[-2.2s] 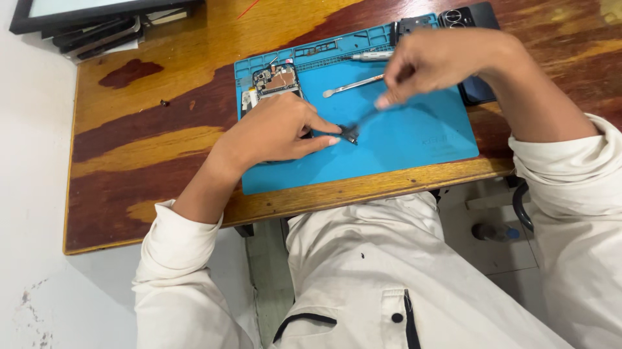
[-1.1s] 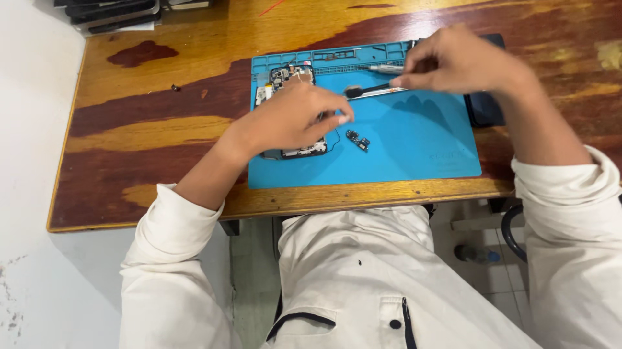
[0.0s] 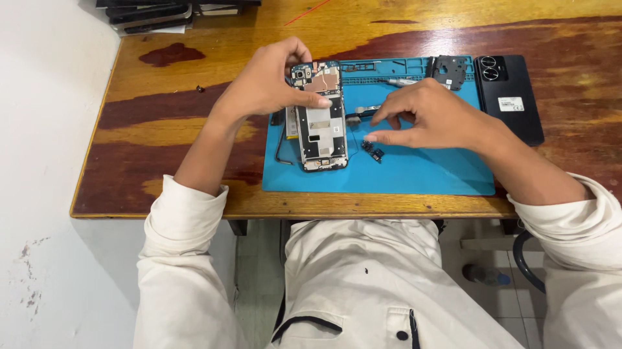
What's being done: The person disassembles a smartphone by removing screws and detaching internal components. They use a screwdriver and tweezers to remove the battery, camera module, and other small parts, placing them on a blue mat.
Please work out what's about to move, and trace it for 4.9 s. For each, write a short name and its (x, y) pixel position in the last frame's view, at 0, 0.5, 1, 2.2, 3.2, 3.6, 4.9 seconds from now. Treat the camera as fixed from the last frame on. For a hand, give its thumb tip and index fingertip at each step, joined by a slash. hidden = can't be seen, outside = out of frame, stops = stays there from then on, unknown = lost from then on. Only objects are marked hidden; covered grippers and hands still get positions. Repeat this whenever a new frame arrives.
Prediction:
opened smartphone chassis: (320, 116) (348, 110) (349, 112) (346, 113) (348, 115) (349, 116) (352, 119)
left hand: (327, 106)/(308, 67) (348, 97)/(344, 55) (356, 90)/(354, 81) (345, 76)/(346, 83) (360, 91)/(345, 83) (363, 96)/(346, 84) (366, 99)/(349, 87)
right hand: (370, 143)/(374, 127) (369, 126)/(381, 134) (373, 127)/(389, 134) (372, 131)/(378, 132) (375, 113)/(381, 123) (376, 111)/(389, 125) (379, 112)/(391, 126)

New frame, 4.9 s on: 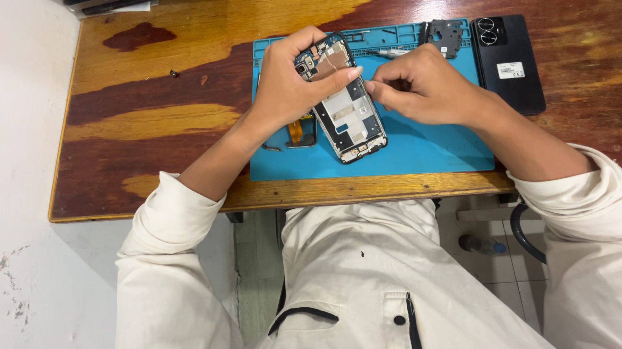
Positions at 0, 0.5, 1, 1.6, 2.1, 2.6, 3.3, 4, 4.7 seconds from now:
left hand: (355, 74)/(336, 63) (352, 72)/(338, 63) (354, 72)/(338, 61) (347, 67)/(331, 58) (345, 63)/(324, 56) (347, 66)/(323, 58) (351, 67)/(317, 62) stops
right hand: (370, 88)/(384, 102) (372, 81)/(371, 81) (373, 83)/(373, 83) (369, 89)/(381, 101) (366, 89)/(381, 102) (362, 95)/(379, 104) stops

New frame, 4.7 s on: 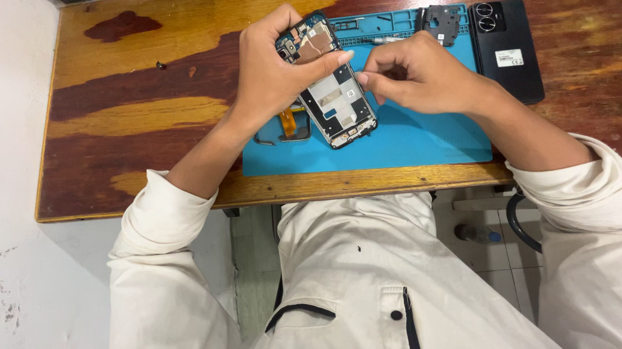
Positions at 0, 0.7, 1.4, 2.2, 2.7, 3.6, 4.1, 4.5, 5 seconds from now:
opened smartphone chassis: (327, 82) (327, 82) (327, 82) (325, 82) (326, 82) (326, 81) (321, 69) (279, 15) (291, 20)
small charging circuit board: hidden hidden hidden hidden hidden hidden (362, 125) (362, 125) (370, 97)
left hand: (345, 56)/(311, 51) (345, 55)/(307, 53) (345, 57)/(308, 52) (342, 54)/(306, 51) (342, 53)/(309, 49) (343, 53)/(310, 48) (322, 32)/(307, 31) outside outside
right hand: (360, 81)/(372, 94) (362, 75)/(375, 94) (360, 81)/(374, 94) (378, 101)/(367, 94) (379, 110)/(372, 109) (384, 116)/(373, 111) (377, 110)/(363, 92) (368, 122)/(358, 95) (365, 117)/(368, 96)

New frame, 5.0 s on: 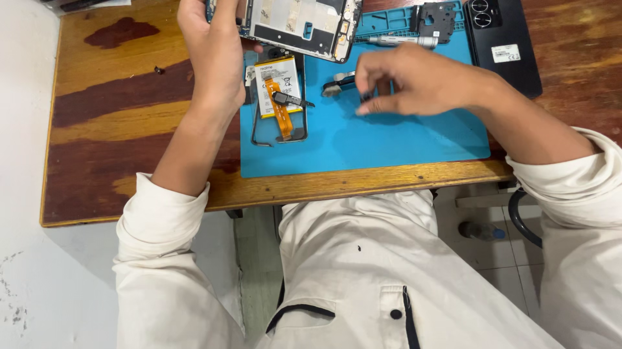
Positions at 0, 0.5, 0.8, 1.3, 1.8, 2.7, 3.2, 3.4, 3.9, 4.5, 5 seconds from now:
opened smartphone chassis: (287, 21) (293, 24) (292, 26) (291, 27) (293, 27) (303, 31) (298, 26) (299, 27) (303, 16) (286, 41) (287, 50)
small charging circuit board: (366, 96) (372, 27) (368, 35) (373, 48) (369, 27) (372, 27) (368, 29) (367, 33) (369, 31) (369, 64) (357, 106)
left hand: outside outside/(244, 1) outside/(245, 4) outside outside outside/(264, 2) outside outside outside (284, 3)/(282, 5) outside/(283, 7)
right hand: (363, 116)/(365, 95) (380, 20)/(377, 12) (378, 20)/(376, 19) (386, 38)/(397, 43) (375, 31)/(377, 22) (375, 33)/(385, 17) (381, 17)/(389, 11) (379, 18)/(382, 17) (385, 13)/(384, 14) (381, 53)/(381, 55) (354, 92)/(356, 93)

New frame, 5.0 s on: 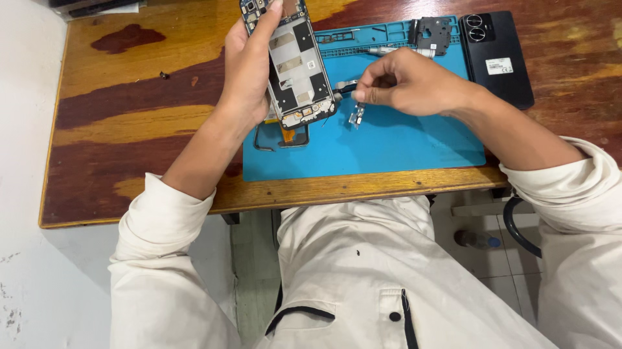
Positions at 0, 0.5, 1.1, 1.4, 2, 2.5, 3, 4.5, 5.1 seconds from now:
opened smartphone chassis: (290, 58) (285, 55) (294, 62) (304, 73) (318, 89) (317, 89) (315, 87) (317, 97) (313, 95)
black cleaning brush: (348, 89) (348, 89) (348, 89) (381, 103) (394, 105) stops
small charging circuit board: (357, 113) (355, 133) stops
flat metal pry tool: (348, 83) (348, 83) (348, 83) (372, 91) (407, 17) (384, 30) (387, 27) (377, 48) (379, 48)
left hand: (276, 8)/(287, 17) (278, 6)/(283, 10) (301, 22)/(303, 21) (311, 35)/(314, 35) (329, 53)/(332, 53) (329, 52)/(332, 51) (328, 48)/(329, 47) (322, 52)/(319, 37) (321, 53)/(319, 32)
right hand: (354, 100)/(356, 101) (375, 77)/(372, 66) (381, 81)/(377, 73) (384, 95)/(382, 83) (411, 4)/outside (396, 31)/(391, 28) (400, 32)/(404, 29) (385, 46)/(387, 46) (377, 48)/(377, 53)

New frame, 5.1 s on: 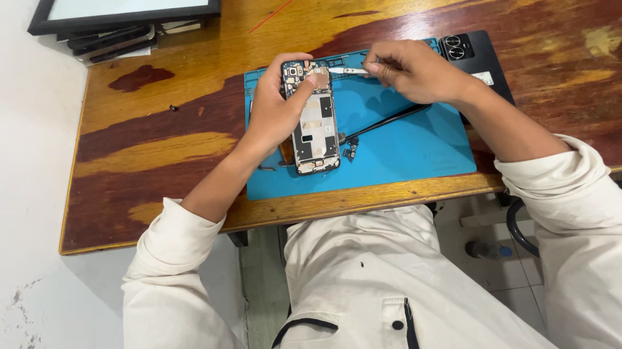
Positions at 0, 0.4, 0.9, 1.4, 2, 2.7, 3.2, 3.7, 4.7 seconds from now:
flat metal pry tool: (362, 72) (364, 73) (361, 75) (359, 62) (356, 62) (357, 61) (362, 61) (373, 57) (376, 45)
left hand: (315, 78)/(312, 60) (313, 75)/(310, 57) (313, 73)/(310, 56) (313, 75)/(309, 54) (326, 90)/(314, 49) (323, 87)/(308, 40) (330, 93)/(317, 49) (336, 98)/(318, 51) (328, 91)/(313, 51)
right hand: (368, 70)/(368, 74) (368, 72)/(369, 84) (366, 72)/(369, 91) (367, 63)/(373, 62) (366, 63)/(375, 59) (364, 63)/(372, 66) (365, 64)/(379, 70) (367, 62)/(381, 54) (378, 50)/(398, 48)

